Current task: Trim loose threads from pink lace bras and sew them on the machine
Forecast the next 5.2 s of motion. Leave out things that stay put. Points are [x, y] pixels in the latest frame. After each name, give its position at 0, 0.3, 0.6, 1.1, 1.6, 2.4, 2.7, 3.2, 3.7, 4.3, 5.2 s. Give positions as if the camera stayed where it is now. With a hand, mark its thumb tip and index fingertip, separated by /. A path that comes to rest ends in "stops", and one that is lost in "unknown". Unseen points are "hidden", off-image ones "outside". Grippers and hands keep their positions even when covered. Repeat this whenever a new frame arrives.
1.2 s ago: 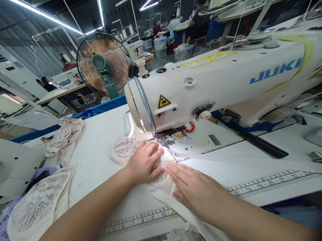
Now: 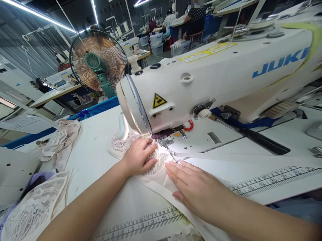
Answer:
pink lace bra half with wide mesh wing: [153, 171] [152, 169] [152, 167] [150, 160] [146, 161] [135, 167] [135, 161] [139, 156] [143, 153] [138, 146] [132, 141]
left hand: [156, 160]/[158, 147] [156, 158]/[157, 144] [154, 156]/[155, 144] [157, 162]/[161, 158] [153, 161]/[159, 157] [149, 150]/[154, 149] [163, 169]/[162, 160] [168, 174]/[162, 155] [177, 196]/[173, 169] [160, 179]/[169, 167] [159, 175]/[165, 165]
right hand: [171, 190]/[165, 172] [167, 187]/[164, 171] [164, 184]/[162, 168] [161, 182]/[160, 166] [163, 179]/[159, 166] [168, 180]/[161, 168] [172, 179]/[164, 167] [188, 174]/[177, 169] [191, 175]/[179, 170] [194, 175]/[180, 173] [195, 176]/[181, 175]

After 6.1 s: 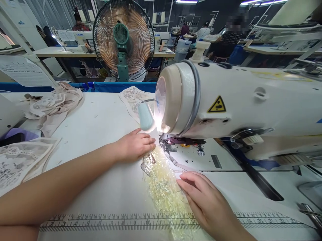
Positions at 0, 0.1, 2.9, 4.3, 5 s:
pink lace bra half with wide mesh wing: [140, 115] [138, 113] [145, 124] stops
pink lace bra half with narrow band: [21, 163] [21, 163] hidden hidden [71, 195]
right hand: [190, 189]/[177, 184] [189, 189]/[177, 184] outside unknown

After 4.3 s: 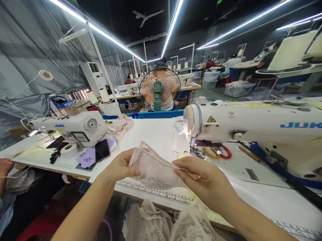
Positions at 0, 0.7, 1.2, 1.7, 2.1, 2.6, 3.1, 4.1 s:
pink lace bra half with narrow band: [155, 169] [155, 149] [153, 171] [155, 170] [158, 167] [160, 167] [165, 169] [167, 169]
left hand: [141, 172]/[148, 156] [140, 156]/[143, 159] [135, 202]/[139, 195] [158, 225]/[156, 201] [165, 213]/[167, 193] [155, 206]/[156, 201] [164, 202]/[167, 190] [163, 197]/[169, 192]
right hand: [179, 168]/[171, 165] [175, 163]/[167, 160] [163, 186]/[161, 189] [166, 191]/[163, 191] [167, 180]/[163, 182] [166, 187]/[161, 187] [176, 191]/[170, 190] [181, 193]/[174, 192]

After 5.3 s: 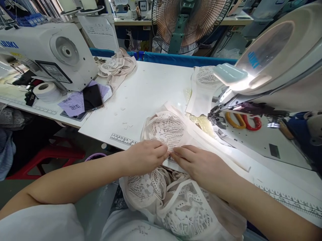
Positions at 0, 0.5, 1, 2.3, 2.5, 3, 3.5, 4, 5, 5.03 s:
left hand: [163, 159]/[166, 155] [162, 159]/[168, 154] [163, 160]/[169, 155] [148, 132]/[156, 119] [152, 139]/[158, 116] [143, 142]/[156, 118] [139, 142]/[152, 120] stops
right hand: [182, 160]/[172, 155] [184, 161]/[171, 155] [185, 163]/[172, 155] [186, 167]/[173, 164] [186, 167]/[172, 162] [186, 170]/[171, 158] [185, 167]/[170, 159] [186, 168]/[170, 159] [187, 167]/[170, 159] [187, 166]/[170, 159]

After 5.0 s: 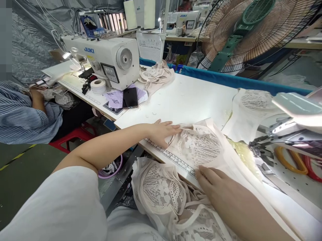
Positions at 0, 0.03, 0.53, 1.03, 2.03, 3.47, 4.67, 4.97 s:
pink lace bra half with narrow band: [203, 146] [204, 147] [200, 142] [198, 151] [231, 164] [228, 187] [194, 162] [191, 160]
left hand: [166, 148]/[182, 130] [166, 147]/[182, 130] [167, 148]/[175, 144] [173, 145]/[173, 149] [200, 225]/[215, 214] [219, 182]/[210, 157] [172, 140]/[174, 130] [172, 140]/[173, 131]
right hand: [216, 188]/[195, 174] [216, 188]/[195, 174] [239, 151]/[228, 146] [229, 161]/[214, 159] [238, 131]/[225, 127] unknown

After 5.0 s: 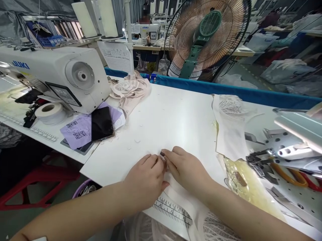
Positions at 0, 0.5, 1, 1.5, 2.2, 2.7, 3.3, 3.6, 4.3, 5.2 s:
pink lace bra half with narrow band: [204, 220] [208, 223] [212, 226] [219, 236] outside [221, 240] [222, 237] [223, 236] [225, 237] [227, 236]
small metal thread snips: [163, 155] [166, 158] [170, 158] [187, 168] [169, 160] [167, 159] [168, 160] [180, 168] [184, 170] [179, 166]
left hand: [169, 183]/[166, 164] [168, 180]/[167, 164] [169, 178]/[168, 162] [168, 178]/[167, 163] [180, 197]/[178, 169] [179, 197]/[176, 171] [179, 197]/[176, 172] [179, 197]/[179, 171] [179, 195]/[178, 171] [179, 193]/[180, 169]
right hand: [167, 158]/[161, 155] [178, 166]/[169, 164] [181, 166]/[175, 164] [199, 178]/[190, 176] [180, 169]/[169, 160] [178, 169]/[167, 160] [181, 170]/[170, 164] [204, 183]/[184, 173] [204, 183]/[188, 173] [198, 180]/[183, 168]

